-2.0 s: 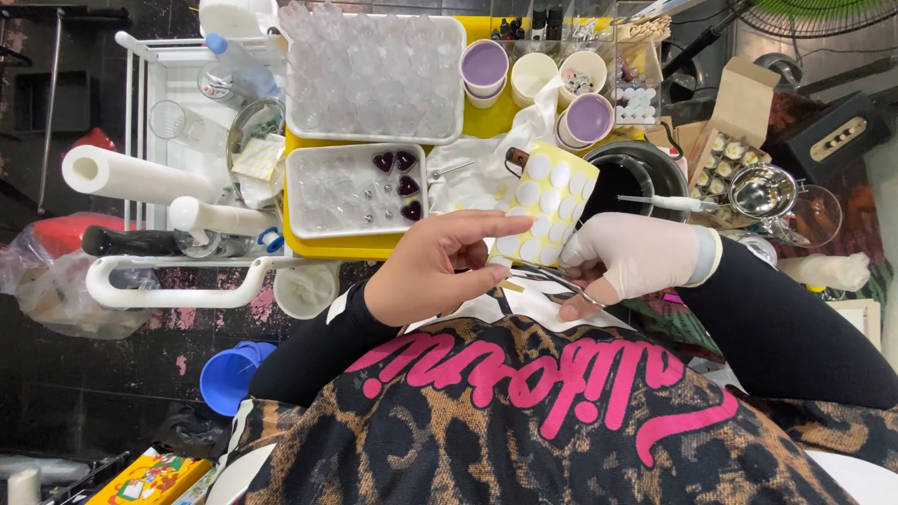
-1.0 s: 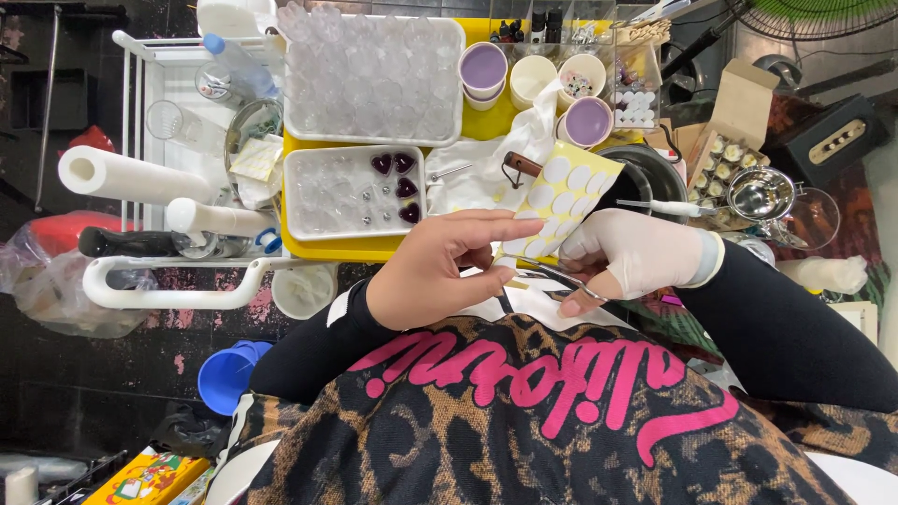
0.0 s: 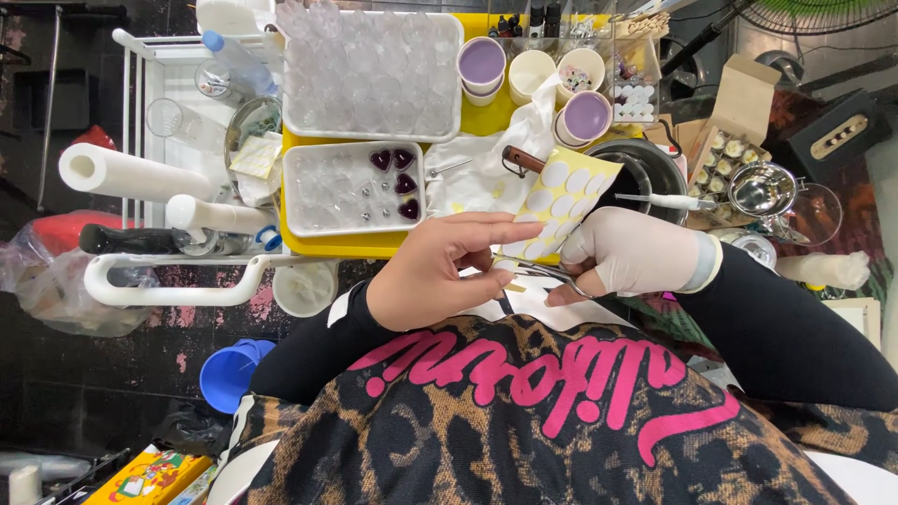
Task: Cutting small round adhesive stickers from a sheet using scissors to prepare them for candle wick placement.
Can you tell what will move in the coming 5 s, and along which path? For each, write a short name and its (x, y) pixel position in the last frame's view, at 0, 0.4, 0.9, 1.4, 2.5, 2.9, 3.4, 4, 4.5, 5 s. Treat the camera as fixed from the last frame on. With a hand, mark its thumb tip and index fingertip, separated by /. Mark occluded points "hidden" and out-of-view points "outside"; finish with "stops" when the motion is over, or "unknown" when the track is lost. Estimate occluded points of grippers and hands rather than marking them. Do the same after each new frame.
yellow sheet of round white stickers: (564, 205) (533, 169) (484, 138) (431, 156) (464, 122) stops
small metal scissors: (550, 274) (572, 277) (544, 219) (608, 221) (557, 229) (502, 249) (494, 256) (495, 260) (495, 254) (484, 239)
small cut sticker piece: hidden (486, 248) (489, 237) (544, 227) (520, 251) (458, 208) (471, 218) (469, 219) (468, 218) (457, 210)
left hand: (504, 276)/(538, 226) (488, 263)/(504, 199) (484, 252)/(467, 178) (418, 183)/(417, 165) (513, 259)/(518, 246) (450, 213)/(450, 207) (460, 219)/(461, 210) (461, 221)/(450, 193) (464, 224)/(449, 191) (456, 208)/(440, 190)
right hand: (557, 303)/(609, 286) (570, 310)/(602, 283) (509, 249)/(530, 217) (563, 238)/(591, 215) (531, 249)/(540, 227) (483, 276)/(505, 283) (476, 286)/(496, 289) (477, 283)/(497, 293) (477, 280)/(503, 294) (469, 253)/(500, 263)

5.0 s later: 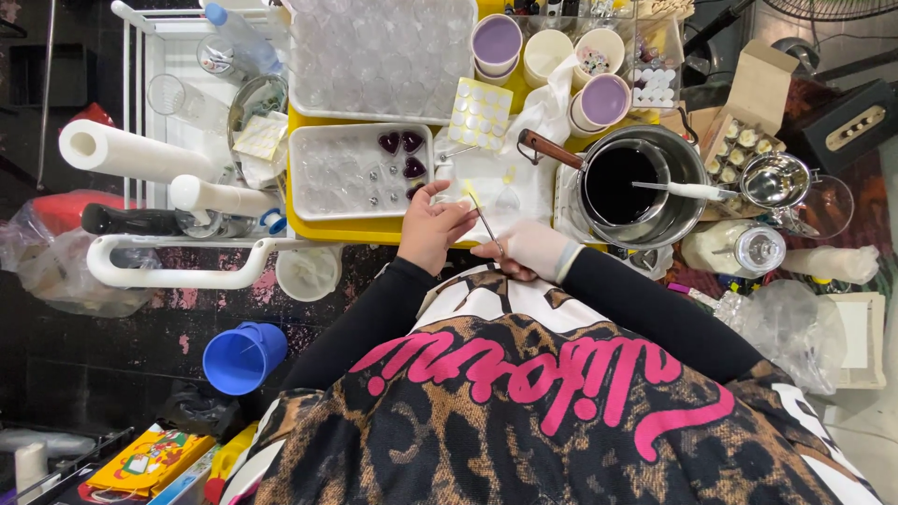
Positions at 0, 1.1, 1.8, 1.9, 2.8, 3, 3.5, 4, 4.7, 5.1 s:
small metal scissors: (491, 236) (500, 229) (517, 240) (511, 246) (508, 257) (507, 256) (506, 256) (505, 251) (507, 247) (518, 267)
small cut sticker piece: (464, 205) (437, 192) (472, 202) (482, 206) (489, 214) (489, 214) (489, 216) (489, 214) (490, 222) (500, 258)
left hand: (464, 203)/(447, 184) (442, 194)/(435, 182) (463, 205)/(463, 191) (469, 210)/(468, 182) (478, 221)/(449, 171) (475, 221)/(449, 169) (476, 222)/(447, 167) (476, 221)/(448, 165) (479, 228)/(456, 167) (488, 254)/(493, 247)
right hand: (476, 249)/(507, 261) (485, 248)/(507, 263) (503, 271)/(518, 276) (498, 277)/(513, 272) (491, 286)/(514, 286) (491, 288)/(511, 288) (488, 286)/(505, 288) (488, 275)/(507, 288) (494, 274)/(501, 280) (510, 290)/(542, 288)

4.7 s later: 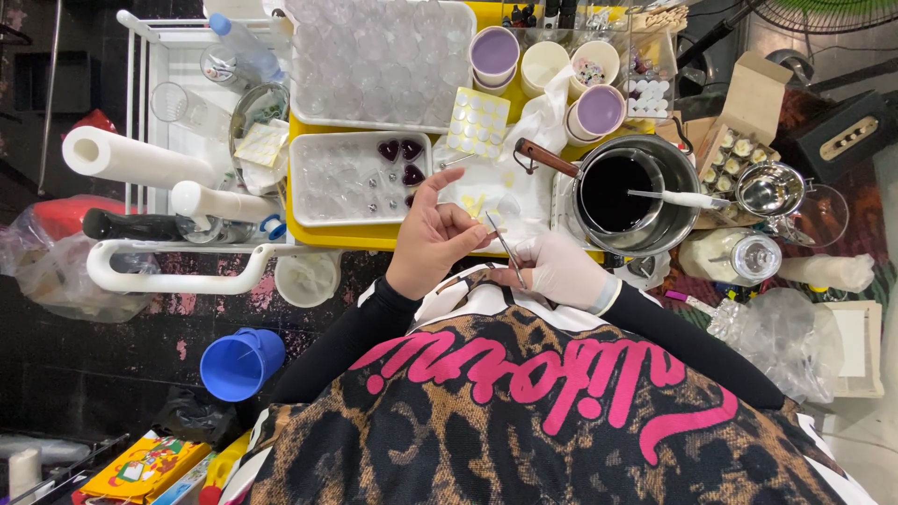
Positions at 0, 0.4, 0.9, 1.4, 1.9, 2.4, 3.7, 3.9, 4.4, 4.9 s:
small metal scissors: (507, 250) (518, 269) (518, 269) (564, 209) (559, 208) (547, 222) (517, 257) stops
small cut sticker piece: (490, 224) (500, 261) (499, 257) (493, 224) (504, 214) (511, 243) (497, 227) (498, 229) (497, 227) hidden
left hand: (479, 231)/(456, 171) (488, 256)/(493, 249) (488, 261)/(498, 248) (482, 231)/(495, 200) (489, 224)/(498, 204) (505, 250)/(506, 251) (489, 233)/(490, 230) (489, 235)/(489, 231) (482, 235)/(485, 229) (463, 207)/(485, 203)
right hand: (494, 276)/(501, 282) (510, 293)/(542, 291) (510, 289)/(545, 294) (532, 234)/(538, 247) (522, 226)/(523, 231) (518, 241)/(526, 247) (501, 294)/(525, 287) (503, 297)/(523, 289) (506, 291)/(520, 289) (512, 300)/(535, 298)

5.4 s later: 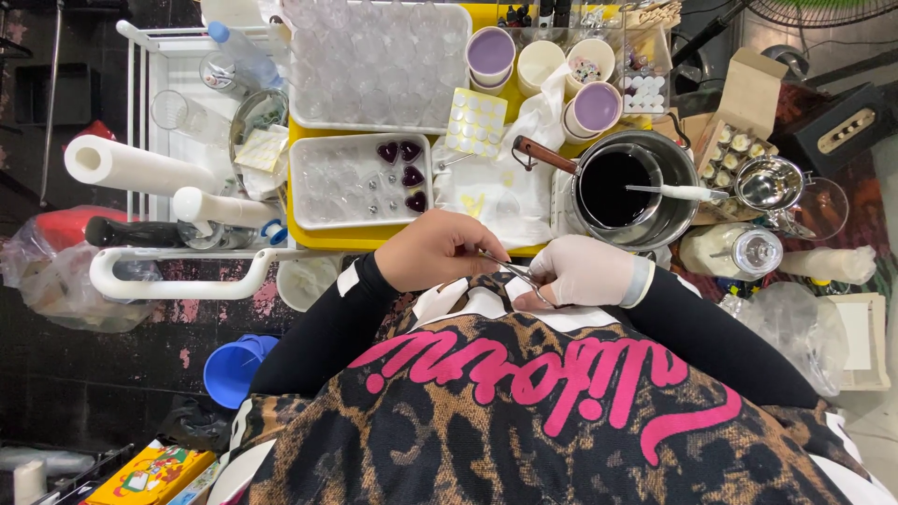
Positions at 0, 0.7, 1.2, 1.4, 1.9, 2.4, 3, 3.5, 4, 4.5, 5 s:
small metal scissors: (514, 269) (527, 268) (588, 261) (589, 259) (571, 245) (529, 238) (518, 251) stops
left hand: (492, 269)/(501, 258) (489, 258)/(499, 246) (510, 183)/(509, 179) (519, 179)/(515, 174) (477, 182)/(496, 162) (455, 217)/(446, 180) (466, 227)/(455, 185) (483, 222)/(459, 154) (477, 222)/(442, 147) (486, 232)/(452, 146) (486, 232)/(453, 148)
right hand: (517, 308)/(541, 307) (529, 299)/(556, 287) (564, 275)/(586, 289) (565, 278)/(585, 296) (552, 268)/(569, 281) (516, 268)/(523, 273) (510, 287)/(535, 283) (508, 286)/(522, 280) (507, 285)/(523, 280) (505, 284)/(515, 276) (507, 283)/(515, 276)

